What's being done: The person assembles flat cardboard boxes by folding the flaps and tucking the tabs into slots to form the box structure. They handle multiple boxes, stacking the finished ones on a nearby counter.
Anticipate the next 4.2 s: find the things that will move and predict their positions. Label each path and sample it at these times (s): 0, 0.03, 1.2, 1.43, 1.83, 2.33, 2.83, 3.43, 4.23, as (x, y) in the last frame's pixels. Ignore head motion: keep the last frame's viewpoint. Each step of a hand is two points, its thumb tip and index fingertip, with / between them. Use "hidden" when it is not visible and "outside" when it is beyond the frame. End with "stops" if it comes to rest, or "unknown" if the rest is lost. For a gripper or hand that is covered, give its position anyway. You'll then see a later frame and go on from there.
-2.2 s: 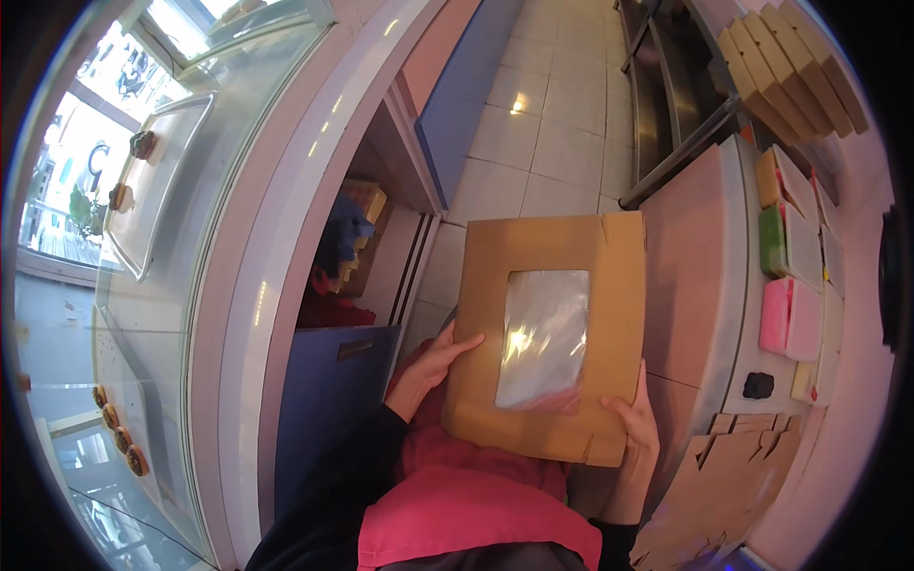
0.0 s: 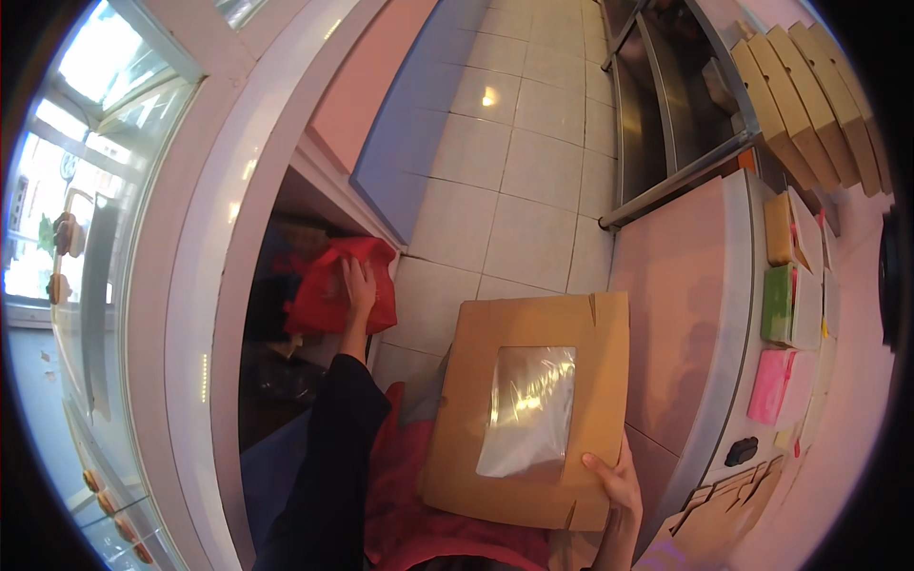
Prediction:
large flat cardboard box with clear window: (528, 411) (530, 410) (410, 341) (395, 344) (394, 362) (369, 282) hidden hidden hidden
red bag: (340, 288) (344, 287) hidden hidden hidden hidden (365, 282) stops
left hand: (382, 266)/(364, 254) (379, 264)/(360, 253) (338, 363)/(368, 359) (314, 371)/(345, 359) (343, 376)/(359, 364) (309, 345)/(329, 327) (394, 428)/(396, 419) (383, 422)/(387, 415) (396, 351)/(400, 342)
right hand: (585, 458)/(605, 420) (586, 461)/(606, 423) (454, 337)/(451, 281) (435, 344)/(426, 286) (440, 371)/(390, 305) (352, 285)/(355, 262) (312, 386)/(304, 368) (320, 380)/(306, 368) (628, 566)/(660, 558)

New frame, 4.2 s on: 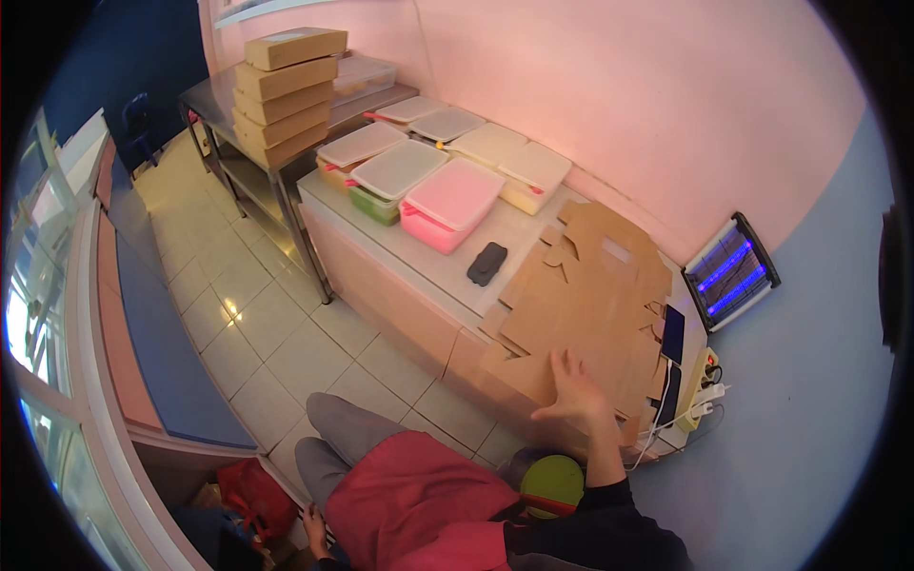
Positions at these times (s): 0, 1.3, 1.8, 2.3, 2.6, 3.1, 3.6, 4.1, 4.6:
die-cut cardboard box blank with small window: (583, 307) (583, 290) (671, 215) outside (159, 324) (338, 464) (342, 459) (340, 458) (350, 464)
left hand: (316, 508)/(313, 503) (363, 449)/(350, 440) (363, 447)/(351, 438) (353, 453)/(340, 442) (280, 506)/(259, 509) (404, 531)/(383, 510) (387, 534)/(386, 508) (394, 533)/(380, 510) (325, 507)/(301, 500)
right hand: (557, 390)/(564, 354) (573, 349)/(567, 332) (684, 250)/(691, 196) unknown

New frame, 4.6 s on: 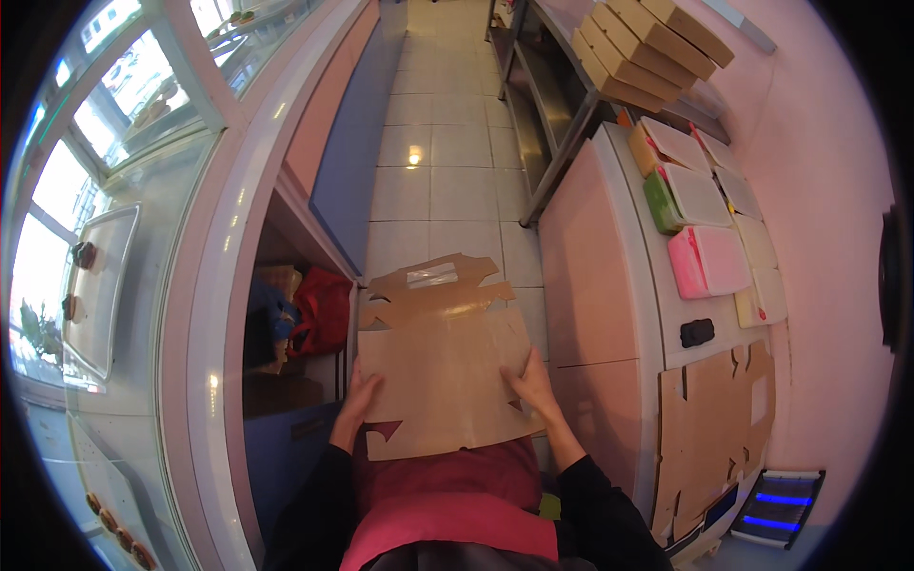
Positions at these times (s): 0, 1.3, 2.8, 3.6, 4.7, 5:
die-cut cardboard box blank with small window: (714, 428) (815, 431) (454, 363) (451, 370) stops
left hand: (381, 379)/(364, 354) (383, 378)/(372, 347) (396, 369)/(389, 353) stops

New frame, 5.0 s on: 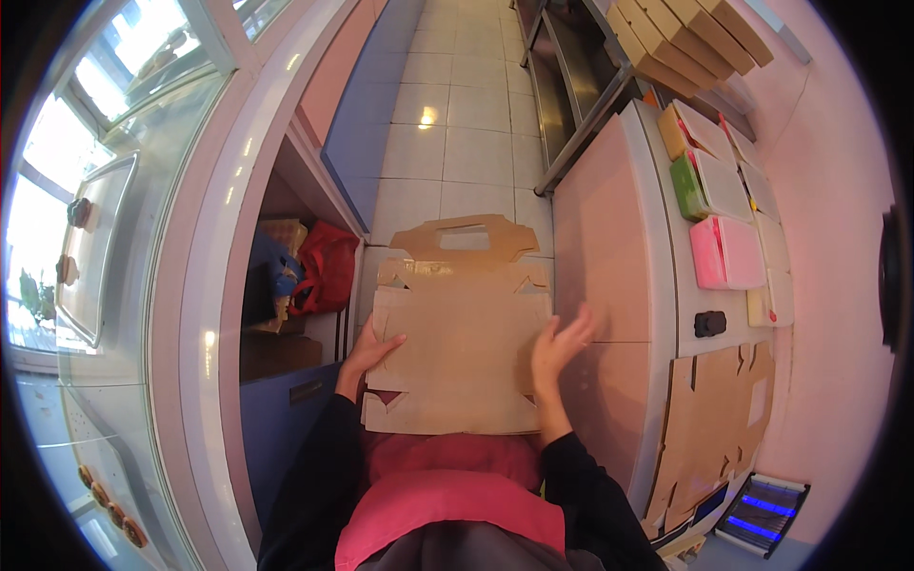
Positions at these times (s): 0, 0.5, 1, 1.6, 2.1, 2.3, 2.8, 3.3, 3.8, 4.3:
die-cut cardboard box blank with small window: (457, 343) (464, 337) (461, 331) (459, 335) (457, 340) (458, 340) (462, 334) (462, 321) (460, 308) (465, 310)
left hand: (406, 338)/(394, 310) (437, 392)/(442, 348) (444, 413)/(456, 395) (398, 329)/(388, 309) (392, 329)/(380, 306) (397, 339)/(385, 318) (402, 333)/(389, 316) (432, 397)/(424, 377) (452, 362)/(450, 325) (411, 345)/(419, 321)
right hand: (556, 321)/(590, 306) (502, 421)/(481, 397) (490, 415)/(480, 394) (544, 342)/(564, 322) (538, 351)/(546, 328) (533, 359)/(544, 337) (488, 427)/(472, 399) (482, 382)/(464, 368) (458, 345)/(461, 315) (553, 349)/(563, 318)

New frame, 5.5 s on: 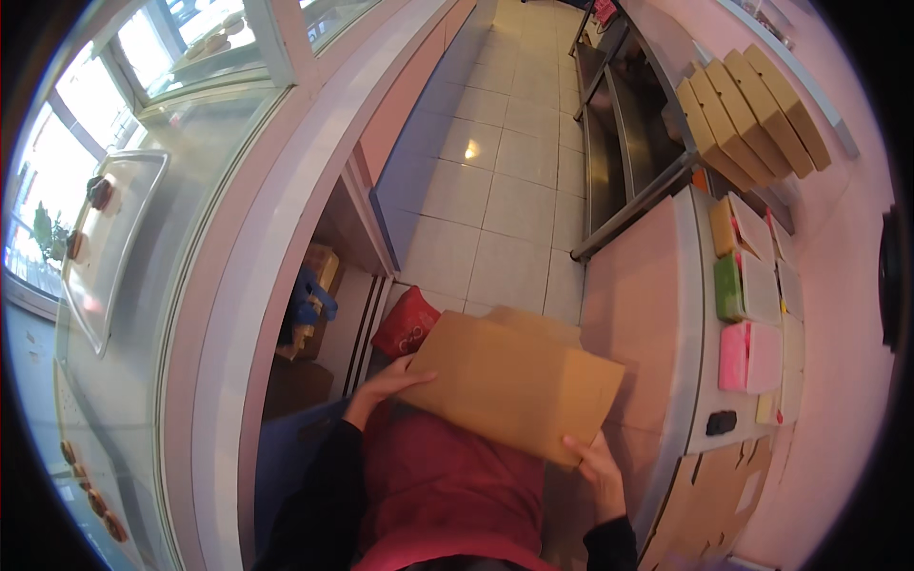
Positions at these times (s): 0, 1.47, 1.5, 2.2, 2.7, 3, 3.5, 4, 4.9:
die-cut cardboard box blank with small window: (510, 383) (510, 358) (507, 356) (482, 387) (483, 384) (482, 378) (477, 391) (463, 450) (445, 455)
left hand: (429, 368)/(433, 359) (378, 357)/(391, 344) (409, 377)/(410, 364) (455, 424)/(482, 403) (454, 425)/(470, 405) (450, 421)/(467, 400) (453, 449)/(473, 423) (390, 364)/(388, 355) (381, 430)/(382, 406)
right hand: (566, 439)/(570, 416) (564, 431)/(563, 415) (565, 427)/(565, 412) (533, 433)/(541, 411) (483, 439)/(480, 409) (479, 435)/(478, 404) (503, 348)/(523, 329) (595, 528)/(555, 495) (508, 439)/(501, 421)

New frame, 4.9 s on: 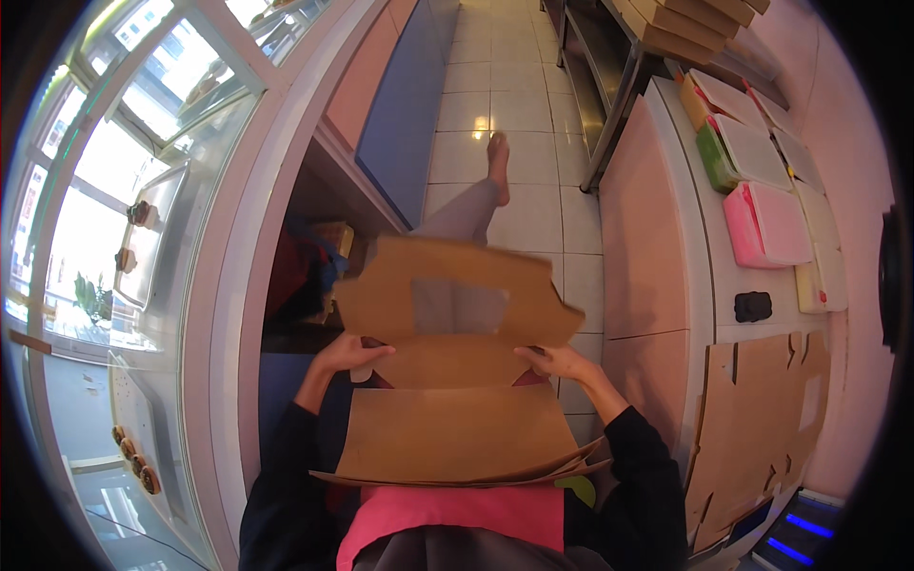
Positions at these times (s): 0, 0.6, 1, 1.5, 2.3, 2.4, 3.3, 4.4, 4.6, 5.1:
die-cut cardboard box blank with small window: (457, 374) (474, 405) (469, 384) (461, 386) (465, 374) (468, 373) (468, 361) (465, 300) (464, 292) (474, 297)
left hand: (391, 353)/(393, 332) (408, 346)/(416, 347) (404, 326)/(414, 328) (398, 301)/(413, 297) (447, 309)/(441, 310) (451, 301)/(451, 304) (386, 305)/(411, 290) (408, 219)/(409, 213) (420, 177)/(429, 172) (444, 176)/(449, 172)
right hand: (520, 352)/(511, 335) (539, 344)/(514, 358) (535, 344)/(507, 337) (444, 314)/(467, 315) (467, 302)/(490, 299) (470, 292)/(491, 299) (566, 304)/(567, 278) (493, 219)/(493, 202) (481, 183)/(487, 182) (495, 171)/(488, 169)

